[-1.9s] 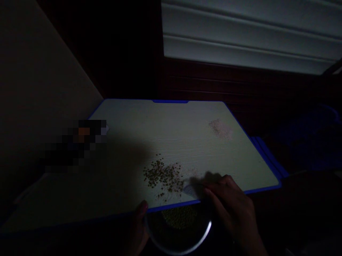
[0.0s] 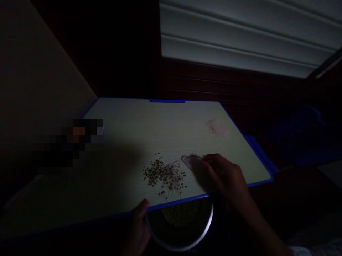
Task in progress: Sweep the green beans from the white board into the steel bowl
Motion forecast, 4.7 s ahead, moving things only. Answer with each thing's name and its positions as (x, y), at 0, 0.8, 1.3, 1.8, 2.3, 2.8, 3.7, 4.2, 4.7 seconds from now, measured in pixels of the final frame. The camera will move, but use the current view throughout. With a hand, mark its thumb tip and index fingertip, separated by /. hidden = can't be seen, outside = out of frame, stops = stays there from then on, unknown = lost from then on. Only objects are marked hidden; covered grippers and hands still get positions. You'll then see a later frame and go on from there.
clear plastic scraper: (193, 162) (187, 157) (188, 154) (186, 150) (209, 154) (201, 149) (206, 129) (209, 125) (220, 138)
left hand: (148, 198)/(153, 195) (148, 198)/(158, 189) (148, 198)/(157, 192) (147, 197)/(154, 190) (146, 198)/(153, 191) (148, 198)/(154, 193) (148, 197)/(156, 188) (148, 197)/(152, 188) (151, 201)/(145, 198)
right hand: (207, 164)/(204, 162) (199, 157)/(195, 156) (199, 157)/(195, 154) (195, 152)/(193, 150) (226, 152)/(223, 152) (209, 144)/(207, 144) (214, 128)/(213, 128) (215, 123)/(213, 123) (228, 132)/(226, 133)

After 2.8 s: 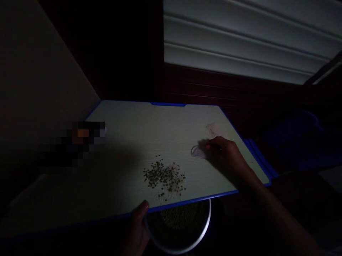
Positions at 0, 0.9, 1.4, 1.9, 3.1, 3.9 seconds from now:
clear plastic scraper: (200, 151) (205, 132) (208, 128) (219, 141) (189, 157) (194, 174)
left hand: (147, 200)/(153, 195) (147, 199)/(155, 190) (147, 199)/(151, 190) (150, 203)/(144, 200) (144, 208)/(137, 203) (148, 201)/(146, 197)
right hand: (208, 147)/(206, 147) (214, 131)/(212, 132) (214, 126)/(213, 127) (227, 135)/(225, 136) (199, 149)/(198, 152) (198, 172)/(193, 169)

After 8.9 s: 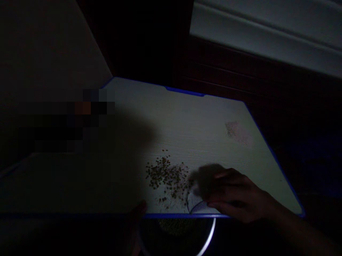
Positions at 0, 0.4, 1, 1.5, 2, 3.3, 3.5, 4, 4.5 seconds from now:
clear plastic scraper: (200, 208) (200, 199) (198, 207) (199, 191) (199, 200) (198, 194) (197, 195) (200, 209) (195, 203)
left hand: (139, 201)/(139, 194) (143, 198)/(142, 192) (143, 201)/(139, 198) (143, 199)/(135, 199) (143, 198)/(141, 199) (144, 201)/(137, 195) (143, 199)/(134, 195) (144, 201)/(134, 196) (142, 200)/(141, 196)
right hand: (215, 206)/(207, 205) (213, 200)/(206, 197) (214, 205)/(205, 205) (212, 191)/(205, 188) (212, 199)/(203, 198) (211, 196)/(202, 191) (211, 198)/(203, 195) (216, 211)/(206, 209) (210, 203)/(202, 201)

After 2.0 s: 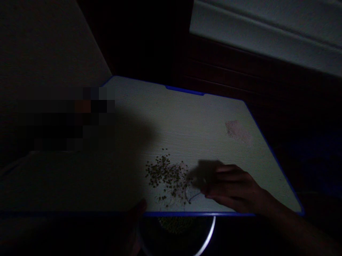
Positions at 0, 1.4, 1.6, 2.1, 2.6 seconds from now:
clear plastic scraper: (199, 198) (198, 193) (197, 194) (199, 207) (195, 201)
left hand: (142, 197)/(140, 198) (143, 200)/(137, 193) (143, 198)/(134, 193) (144, 200)/(134, 194) (142, 199)/(141, 195)
right hand: (212, 198)/(203, 196) (211, 194)/(202, 190) (211, 197)/(203, 193) (216, 209)/(206, 207) (210, 201)/(202, 199)

